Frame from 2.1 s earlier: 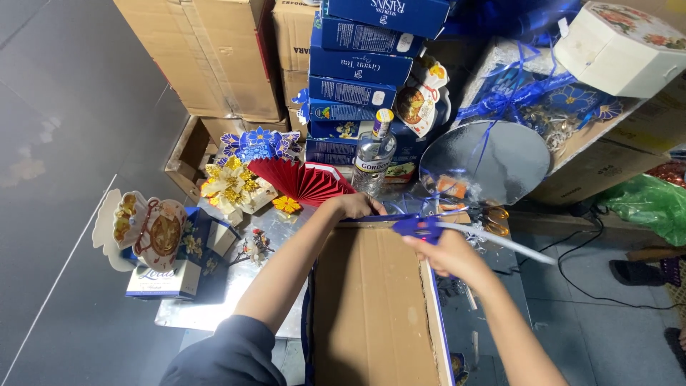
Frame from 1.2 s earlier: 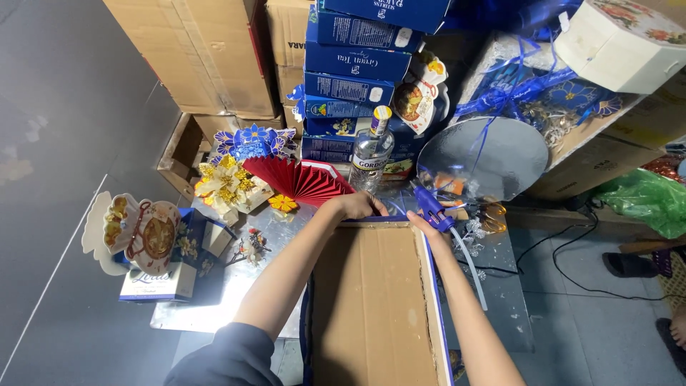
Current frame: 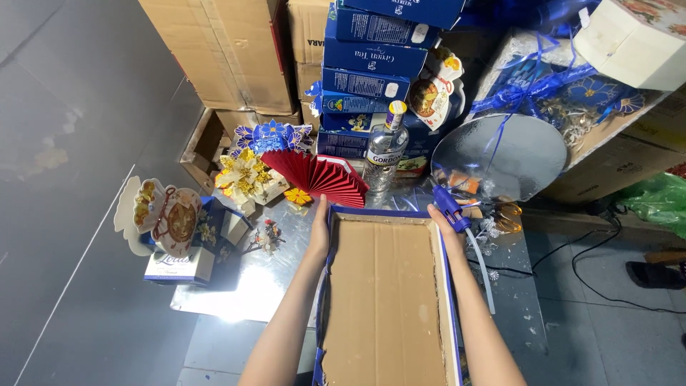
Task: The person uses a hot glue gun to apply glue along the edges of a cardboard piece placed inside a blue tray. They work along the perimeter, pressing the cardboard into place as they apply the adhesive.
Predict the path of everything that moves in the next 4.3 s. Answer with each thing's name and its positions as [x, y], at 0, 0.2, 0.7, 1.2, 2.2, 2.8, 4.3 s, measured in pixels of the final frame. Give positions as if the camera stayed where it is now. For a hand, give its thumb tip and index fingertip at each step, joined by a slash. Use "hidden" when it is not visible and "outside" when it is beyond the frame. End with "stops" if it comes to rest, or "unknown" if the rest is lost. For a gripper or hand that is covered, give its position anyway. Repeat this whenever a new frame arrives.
left hand: [328, 185]/[336, 189] [326, 187]/[336, 191] [329, 186]/[338, 193] [326, 183]/[335, 188] [331, 189]/[340, 189] [333, 191]/[343, 193] [330, 192]/[348, 200]
right hand: [425, 203]/[437, 205] [425, 204]/[438, 205] [430, 204]/[440, 206] [438, 200]/[439, 201] stops

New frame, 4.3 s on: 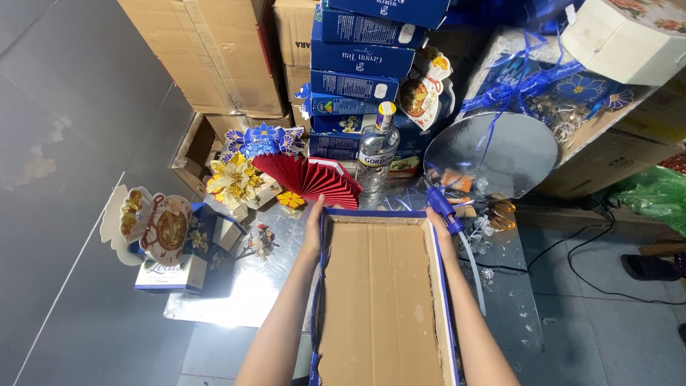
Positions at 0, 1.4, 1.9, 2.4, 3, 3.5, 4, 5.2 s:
left hand: [323, 195]/[341, 203] [326, 196]/[343, 203] [311, 192]/[323, 199] [320, 188]/[333, 195] [322, 196]/[344, 204] [325, 196]/[342, 204] [325, 195]/[342, 205] [332, 187]/[343, 195]
right hand: [429, 205]/[437, 211] [425, 207]/[431, 206] [431, 202]/[420, 193] [430, 202]/[417, 193] [432, 203]/[422, 197] [429, 206]/[432, 210] [427, 207]/[417, 200] [426, 205]/[418, 198]

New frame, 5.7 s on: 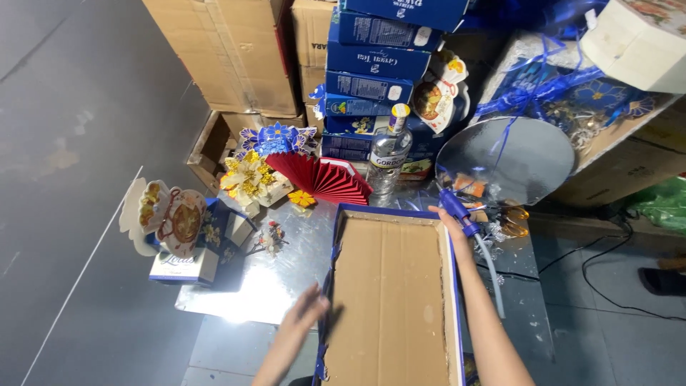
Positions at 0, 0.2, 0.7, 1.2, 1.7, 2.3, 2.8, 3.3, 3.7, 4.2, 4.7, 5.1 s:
blue hot glue gun: [457, 210] [472, 211] [501, 225] [545, 275] [600, 236] [345, 246] [354, 226] stops
blue tray with cardboard insert: [392, 301] [393, 303] [370, 307] [372, 299] [378, 292] stops
left hand: [326, 303]/[318, 283] [338, 326]/[332, 302] [317, 277]/[309, 275] [335, 240]/[335, 239] [312, 214]/[311, 205] [291, 258]/[291, 245] [315, 231]/[315, 230] [318, 240]/[316, 236] [317, 242]/[315, 237] [334, 234]/[334, 230] [338, 238]/[339, 234] [274, 214]/[286, 214]
right hand: [441, 211]/[432, 204] [458, 208]/[448, 207] [480, 220]/[467, 215] [528, 265]/[512, 267] [578, 234]/[568, 248] [347, 260]/[345, 247] [349, 241]/[345, 239] [350, 240]/[348, 236] [346, 241]/[344, 237] [351, 243]/[350, 240] [352, 241]/[354, 239] [344, 237]/[343, 235]

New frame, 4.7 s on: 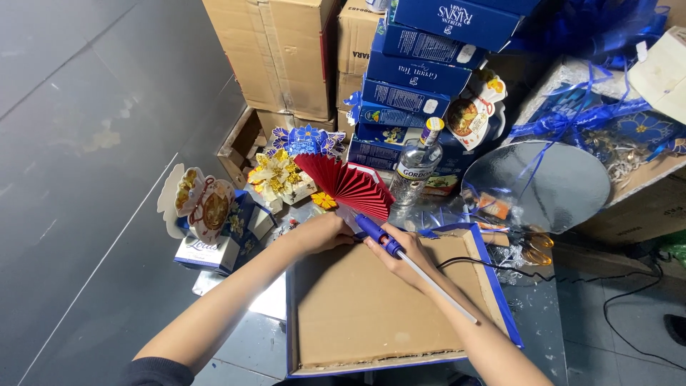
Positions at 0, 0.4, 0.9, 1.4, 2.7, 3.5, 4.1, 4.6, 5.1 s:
blue hot glue gun: [378, 235] [377, 235] [344, 255] [328, 249] [329, 250] [330, 251] [368, 250] [369, 266] [347, 261]
left hand: [356, 243]/[357, 240] [298, 212]/[309, 214] [298, 251]/[297, 238] [300, 258]/[304, 248] [310, 260]/[308, 257] [310, 258]/[306, 258] [311, 260]/[309, 258] [313, 275]/[313, 234] [321, 285]/[319, 241]
right hand: [372, 247]/[373, 246] [364, 243]/[364, 241] [338, 264]/[346, 260] [324, 262]/[338, 262] [324, 266]/[342, 263] [325, 265]/[340, 262] [358, 263]/[375, 261] [354, 276]/[371, 268] [338, 275]/[357, 268]

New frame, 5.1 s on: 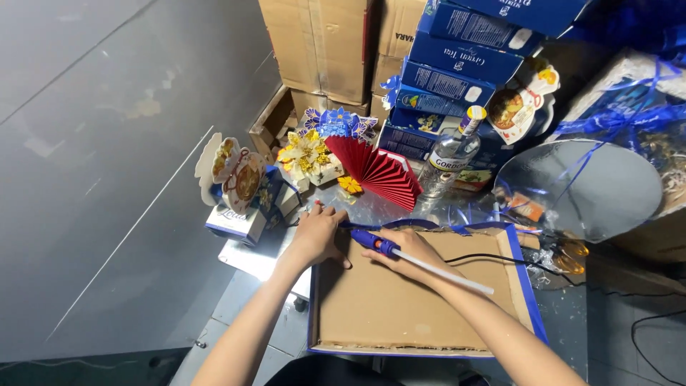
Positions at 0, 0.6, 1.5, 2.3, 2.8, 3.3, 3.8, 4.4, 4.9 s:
blue hot glue gun: [373, 242] [385, 233] [385, 235] [381, 235] [378, 238] [386, 235] [388, 234] [406, 237] [411, 238]
left hand: [344, 265]/[345, 222] [346, 266]/[347, 221] [352, 249]/[347, 226] [353, 252]/[349, 226] [354, 253]/[349, 225] [354, 253]/[348, 228] [353, 253]/[348, 229] [353, 255]/[349, 227] [369, 266]/[372, 225]
right hand: [364, 255]/[383, 251] [372, 247]/[398, 253] [372, 245]/[396, 251] [374, 248]/[383, 247] [371, 252]/[379, 252] [374, 247]/[390, 250] [371, 249]/[394, 252] [389, 250]/[405, 250] [397, 253]/[410, 259]

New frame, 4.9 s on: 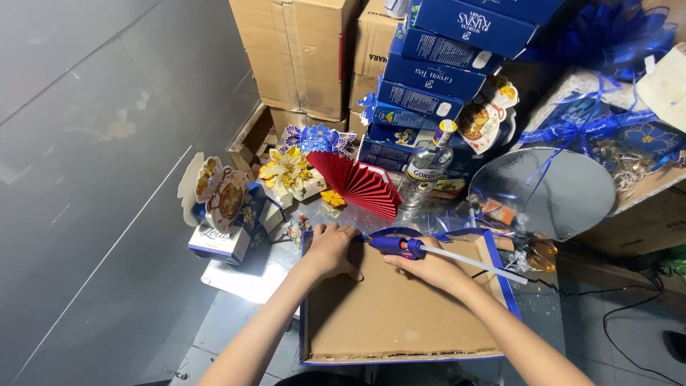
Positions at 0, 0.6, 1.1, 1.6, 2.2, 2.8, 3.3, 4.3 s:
blue hot glue gun: [396, 247] [389, 245] [377, 248] [384, 248] [383, 247] [382, 247] [385, 243] [439, 243]
right hand: [383, 262]/[396, 267] [373, 253]/[382, 250] [365, 266]/[375, 261] [373, 258]/[377, 252] [376, 261]/[382, 263] [378, 263]/[382, 264] [377, 257]/[388, 258] [433, 262]/[436, 264]

